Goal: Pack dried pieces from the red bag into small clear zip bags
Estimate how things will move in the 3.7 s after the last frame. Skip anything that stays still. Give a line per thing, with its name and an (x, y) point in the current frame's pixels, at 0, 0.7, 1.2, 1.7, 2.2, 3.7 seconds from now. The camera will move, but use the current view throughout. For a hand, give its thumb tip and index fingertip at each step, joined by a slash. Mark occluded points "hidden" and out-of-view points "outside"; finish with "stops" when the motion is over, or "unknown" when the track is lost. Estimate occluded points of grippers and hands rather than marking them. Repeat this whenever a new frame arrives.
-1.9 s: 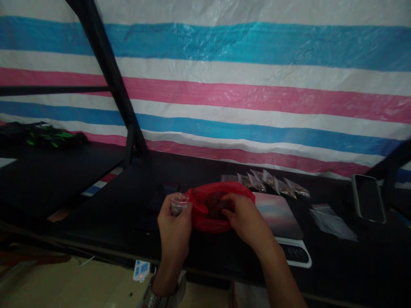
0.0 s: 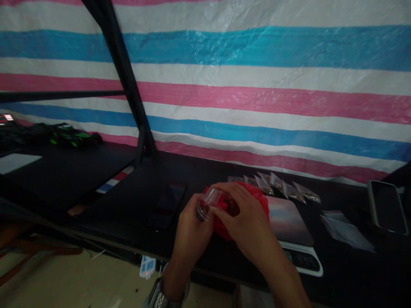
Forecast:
small clear zip bag: (204, 210) (197, 209) (202, 210) (195, 208) (203, 209) (284, 216)
small clear scoop cup: (213, 197) (219, 205) (211, 200) (225, 188) hidden (225, 199)
left hand: (211, 209)/(211, 203) (209, 212)/(205, 207) (214, 207)/(211, 201) (206, 200)/(202, 198) (207, 206)/(207, 195) (206, 198)/(206, 196)
right hand: (218, 203)/(211, 187) (221, 207)/(219, 204) (213, 206)/(210, 197) (224, 195)/(224, 190) (213, 209)/(208, 206) (298, 207)/(294, 214)

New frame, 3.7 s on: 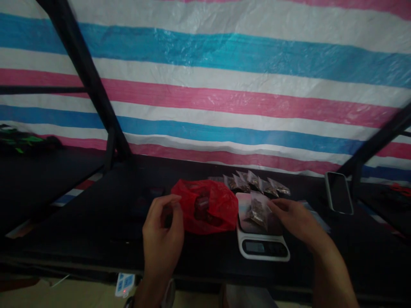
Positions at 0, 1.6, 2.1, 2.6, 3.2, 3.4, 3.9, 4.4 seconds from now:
small clear zip bag: (258, 211) (258, 212) (258, 212) (257, 210) (219, 222) (218, 226) (217, 221) (220, 222)
left hand: (179, 201)/(180, 200) (175, 202)/(155, 197) (200, 243)/(194, 246) unknown
right hand: (269, 201)/(266, 208) (269, 195)/(263, 196) (267, 195)/(262, 195) (265, 194)/(262, 196) (216, 199)/(214, 194) (210, 202)/(209, 198) (211, 202)/(210, 196) (213, 204)/(208, 207)

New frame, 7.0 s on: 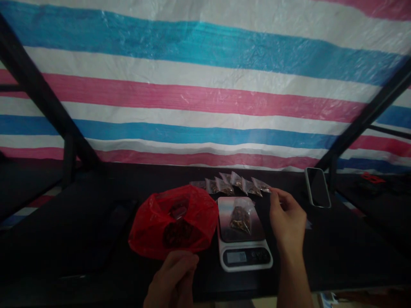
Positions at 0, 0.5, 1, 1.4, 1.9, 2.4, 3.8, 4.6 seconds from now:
small clear zip bag: (241, 218) (241, 218) (242, 218) (208, 234) (196, 228) (199, 224) (193, 228) (195, 228)
right hand: (272, 191)/(267, 189) (261, 197)/(257, 198) (248, 197)/(249, 193) (215, 221)/(219, 203) (201, 209)/(209, 199) (197, 209)/(206, 195) (190, 218)/(195, 197) (193, 214)/(203, 196)

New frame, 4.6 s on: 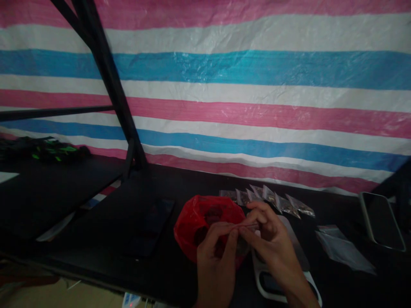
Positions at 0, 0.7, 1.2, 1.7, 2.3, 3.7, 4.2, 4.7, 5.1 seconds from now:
red plastic bag: (205, 224) (205, 224) (205, 224) (205, 224) (205, 224) (205, 224) (205, 224) (208, 224) (213, 218)
small clear zip bag: (239, 239) (290, 200) (278, 199) stops
small clear zip bag: (345, 252) (345, 252) (338, 242) (319, 227) (245, 236) (248, 257) (228, 267) (193, 254) (197, 240)
small clear scoop cup: (214, 215) (214, 215) (214, 215) (214, 215) (214, 215) (214, 215) (214, 215) (214, 223) (217, 226)
left hand: (235, 229)/(240, 231) (210, 233)/(222, 228) (206, 237)/(214, 234) (251, 256)/(256, 250) (239, 226)/(237, 232) (234, 251)/(241, 229) (227, 254)/(227, 242) (200, 238)/(194, 235) (203, 231)/(192, 230)
right hand: (239, 224)/(244, 207) (293, 193)/(297, 193) (332, 240)/(332, 237) (325, 219)/(318, 214) (242, 241)/(239, 231) (249, 254)/(235, 231) (246, 255)/(237, 236) (214, 225)/(214, 214) (222, 224)/(217, 219)

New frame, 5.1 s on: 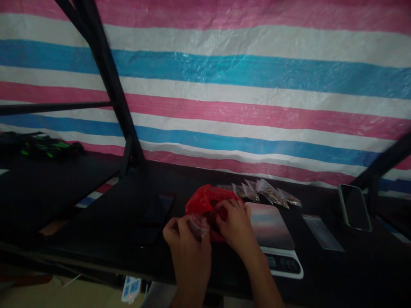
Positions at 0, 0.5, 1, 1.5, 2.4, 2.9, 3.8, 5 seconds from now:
red plastic bag: (211, 210) (210, 212) (219, 218) (222, 219) (215, 221) (215, 221) (209, 226) (203, 232)
small clear zip bag: (198, 227) (183, 223) (191, 229) (204, 230) (185, 223) (186, 221) (178, 229) (173, 222)
small clear scoop cup: (215, 216) (219, 219) (223, 221) (227, 218) (225, 225) (218, 233) hidden hidden
left hand: (202, 220)/(192, 219) (194, 224)/(188, 221) (195, 220)/(191, 220) (209, 229)/(200, 226) (202, 224)/(189, 218) (199, 222)/(189, 215) (194, 229)/(186, 223) (193, 221)/(186, 217)
right hand: (219, 214)/(214, 210) (215, 221)/(207, 210) (235, 219)/(225, 212) (232, 220)/(224, 211) (219, 232)/(215, 225) (226, 222)/(221, 217) (223, 217)/(223, 206) (214, 237)/(208, 231)

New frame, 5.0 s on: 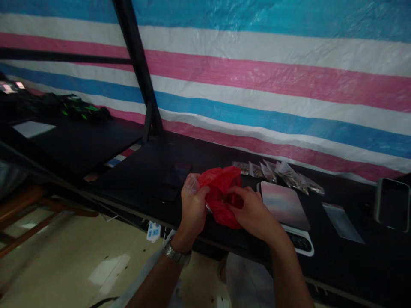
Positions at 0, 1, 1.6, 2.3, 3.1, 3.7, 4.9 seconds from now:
red plastic bag: (222, 195) (237, 190) (237, 190) (237, 190) (233, 185) stops
small clear zip bag: (192, 184) (213, 227) (223, 194) (223, 195) (211, 188) (207, 186) hidden
small clear scoop cup: hidden (233, 189) (243, 184) (230, 184) (238, 185) (235, 188) (247, 186)
left hand: (211, 186)/(204, 182) (242, 214)/(203, 197) (233, 195)/(226, 185) (230, 194)/(227, 183) (220, 183)/(214, 181) (220, 182)/(205, 175) unknown
right hand: (227, 205)/(222, 199) (238, 186)/(236, 183) (248, 183)/(245, 180) (236, 190)/(229, 180) (238, 189)/(234, 182) (242, 194)/(232, 186) (253, 191)/(241, 180)

